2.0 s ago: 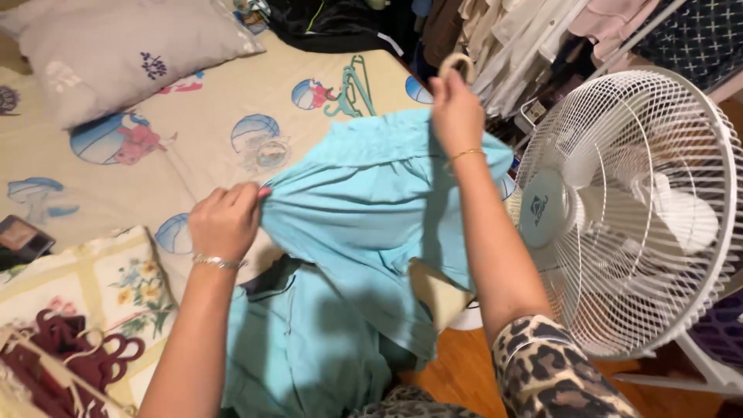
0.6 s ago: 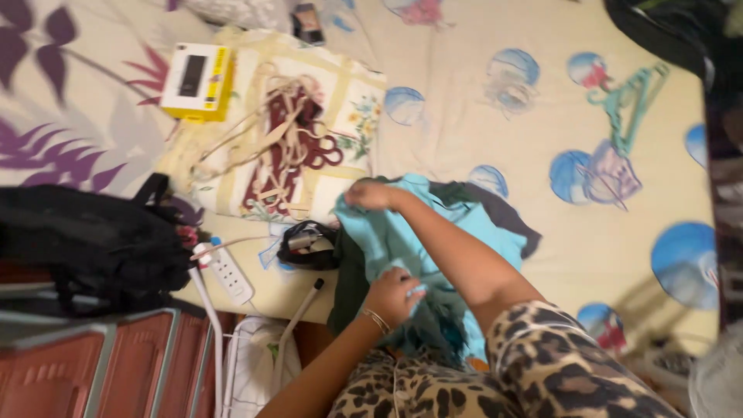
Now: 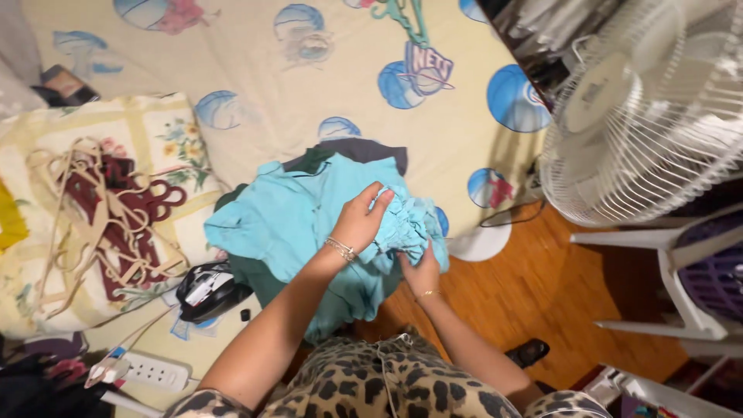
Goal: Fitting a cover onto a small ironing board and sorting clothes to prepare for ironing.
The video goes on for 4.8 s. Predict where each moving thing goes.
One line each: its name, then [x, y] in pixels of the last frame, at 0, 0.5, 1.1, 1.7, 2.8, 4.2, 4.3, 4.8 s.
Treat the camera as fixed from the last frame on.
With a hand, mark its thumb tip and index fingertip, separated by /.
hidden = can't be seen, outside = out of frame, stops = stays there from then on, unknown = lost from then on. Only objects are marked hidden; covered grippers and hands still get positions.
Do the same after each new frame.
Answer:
turquoise shorts: [406, 230] [523, 284] [440, 287] [342, 230] [319, 202] stops
small folding ironing board: [278, 414] [278, 414] [278, 414] [278, 414] [278, 414] outside outside outside
white cloth ironing board cover: [282, 414] [282, 414] [282, 414] [282, 414] [282, 414] outside outside outside
left hand: [391, 195]/[382, 191] [457, 309]/[438, 279] [311, 282]/[291, 271] [295, 233]/[273, 218] [345, 405]/[344, 396] outside outside outside
right hand: [398, 253]/[420, 232] [611, 274]/[603, 259] [536, 180]/[538, 167] [373, 183]/[373, 160] [264, 330]/[276, 331] outside outside outside

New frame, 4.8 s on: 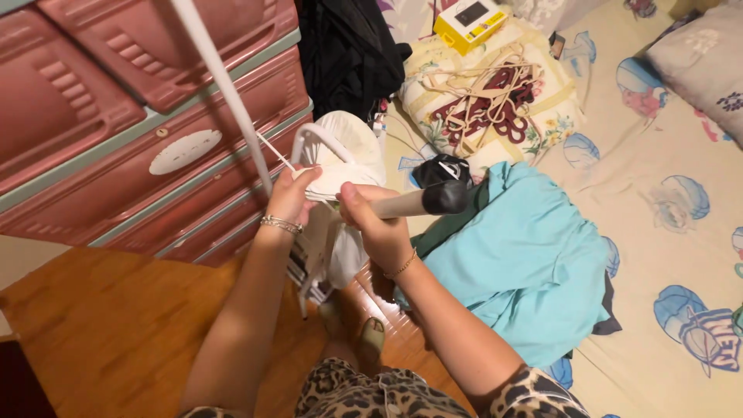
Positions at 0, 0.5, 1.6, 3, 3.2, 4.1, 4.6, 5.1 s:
small folding ironing board: [325, 221] [323, 220] [300, 206] [288, 202] [291, 203] [281, 201] [298, 202] [287, 203]
white cloth ironing board cover: [342, 163] [336, 170] [328, 168] [311, 163] [316, 166] [316, 179] [316, 187] [303, 186]
green clothespin: hidden hidden [341, 221] [353, 220] [369, 210] [354, 224] [345, 232] [340, 243]
left hand: [316, 169]/[312, 165] [307, 180]/[296, 177] [294, 181]/[282, 178] [258, 159]/[294, 166] [275, 174]/[278, 175] [269, 201]/[269, 176] [261, 201]/[280, 190] [243, 220]/[257, 190]
right hand: [349, 186]/[357, 222] [340, 244]/[336, 226] [314, 217]/[330, 230] [297, 209]/[315, 216] [320, 200]/[336, 213] [275, 211]/[288, 178] [297, 223]/[306, 204] [310, 237]/[311, 222]

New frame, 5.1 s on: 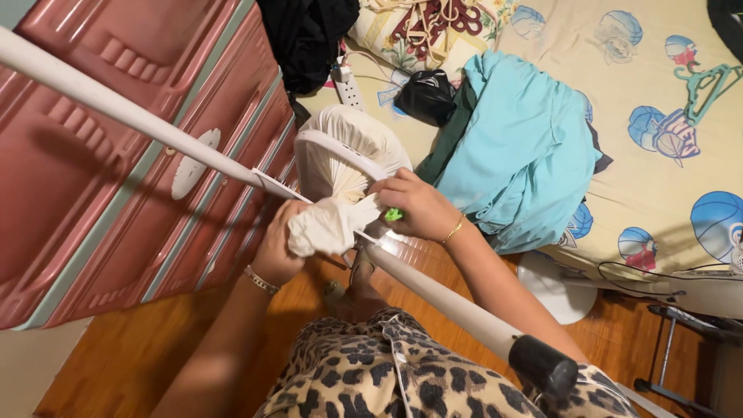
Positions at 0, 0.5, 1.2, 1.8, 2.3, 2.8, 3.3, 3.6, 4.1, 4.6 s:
small folding ironing board: [339, 203] [343, 210] [336, 216] [329, 216] [332, 217] [316, 233] [327, 234] stops
white cloth ironing board cover: [342, 180] [359, 194] [354, 206] [352, 206] [344, 206] [326, 194] [340, 177] [347, 165] [341, 169] [344, 151]
green clothespin: [394, 215] [459, 197] [393, 217] [441, 244] [397, 207] [390, 224] [365, 218] [368, 212] [375, 204] [382, 196]
left hand: [309, 241]/[306, 206] [330, 239]/[333, 216] [346, 267]/[345, 254] [344, 260]/[357, 247] [339, 274]/[338, 269] [324, 235]/[339, 229] [346, 209]/[357, 219] [344, 211]/[352, 220] [354, 225]/[345, 214] [346, 215]/[337, 223]
right hand: [387, 222]/[385, 209] [436, 192]/[438, 205] [380, 204]/[368, 210] [423, 239]/[412, 229] [368, 213]/[373, 201] [369, 227]/[374, 239] [342, 233]/[349, 202] [338, 219]/[358, 210] [347, 218]/[361, 210] [362, 204]/[354, 193]

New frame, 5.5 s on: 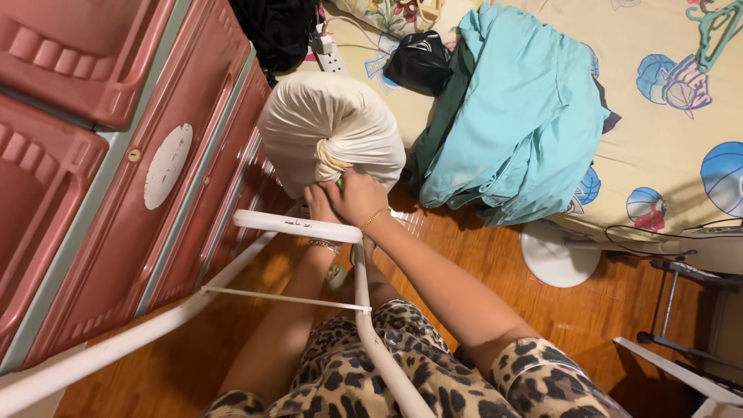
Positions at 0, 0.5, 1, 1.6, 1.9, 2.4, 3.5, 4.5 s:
small folding ironing board: [319, 226] [318, 228] [320, 226] [323, 220] [323, 221] [324, 220] [330, 211] [352, 194]
white cloth ironing board cover: [332, 134] [333, 144] [338, 143] [344, 113] [348, 117] [352, 117] [364, 119] [360, 108]
green clothespin: [340, 181] [380, 188] [380, 203] [381, 218] [389, 210] hidden hidden hidden
left hand: [355, 199]/[333, 184] [352, 233]/[359, 222] [344, 209]/[330, 205] [352, 174]/[351, 184] [353, 180]/[360, 191] [334, 188]/[328, 166] [321, 222]/[323, 213] [394, 161]/[391, 157]
right hand: [325, 184]/[348, 185] [355, 199]/[353, 185] [351, 193]/[363, 188] [370, 189]/[362, 187] [372, 194]/[361, 197] [370, 192]/[375, 186] [372, 185]/[377, 179] [372, 191]/[377, 189]

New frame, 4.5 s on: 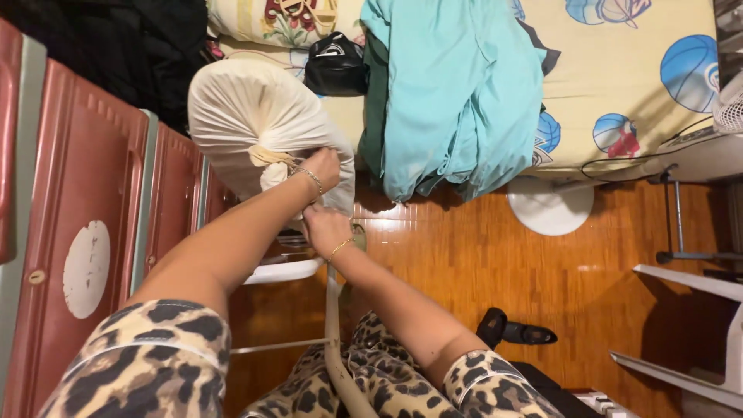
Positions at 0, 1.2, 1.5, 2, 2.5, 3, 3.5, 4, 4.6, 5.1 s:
small folding ironing board: [290, 226] [275, 236] [276, 233] [282, 242] stops
white cloth ironing board cover: [265, 139] [247, 158] [248, 153] [239, 157] [233, 166] [235, 157] [218, 163] [212, 158] [213, 156] [206, 158]
green clothespin: hidden hidden hidden hidden hidden hidden [324, 212] [324, 214] [309, 197] [305, 190]
left hand: [327, 175]/[323, 171] [307, 193]/[303, 182] [311, 191]/[310, 181] [311, 190]/[311, 186] [308, 214]/[311, 194] [308, 214]/[305, 190] [295, 201]/[295, 199] [291, 195]/[289, 190] stops
right hand: [304, 220]/[309, 215] [278, 246]/[281, 236] [277, 242]/[281, 233] [289, 235]/[290, 223] [308, 212]/[314, 211] [310, 209]/[315, 209] [311, 213]/[319, 207] [324, 213]/[316, 213] [316, 203]/[320, 194] [293, 201]/[300, 184]

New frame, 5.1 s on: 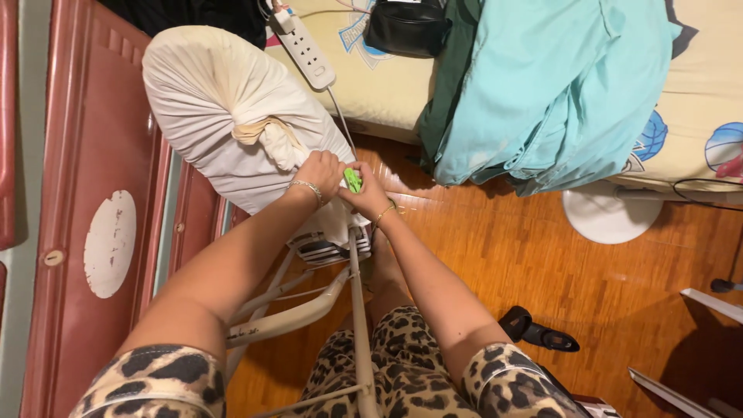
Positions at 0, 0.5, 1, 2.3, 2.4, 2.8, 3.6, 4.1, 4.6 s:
small folding ironing board: [316, 235] [311, 225] [311, 217] [318, 212] [318, 212] [320, 213] [324, 202] [322, 181] [312, 184]
white cloth ironing board cover: [246, 122] [267, 99] [264, 97] [275, 97] [272, 98] [271, 92] [289, 75] [289, 70] [286, 76]
green clothespin: [353, 179] [326, 206] [321, 218] [353, 163] [351, 161] [350, 161] [342, 163] [350, 151] [357, 133]
left hand: [336, 179]/[333, 169] [316, 206]/[335, 157] [317, 152]/[309, 148] [336, 149]/[339, 144] [336, 148]/[338, 142] [325, 144]/[324, 141] [326, 115]/[323, 102] [328, 98]/[329, 96] [352, 96]/[357, 94]
right hand: [337, 190]/[347, 169] [323, 204]/[322, 196] [311, 215]/[317, 205] [349, 166]/[350, 157] [349, 165]/[350, 159] [349, 164]/[351, 156] [340, 165]/[340, 155] [344, 149]/[347, 145] [352, 138]/[352, 131]

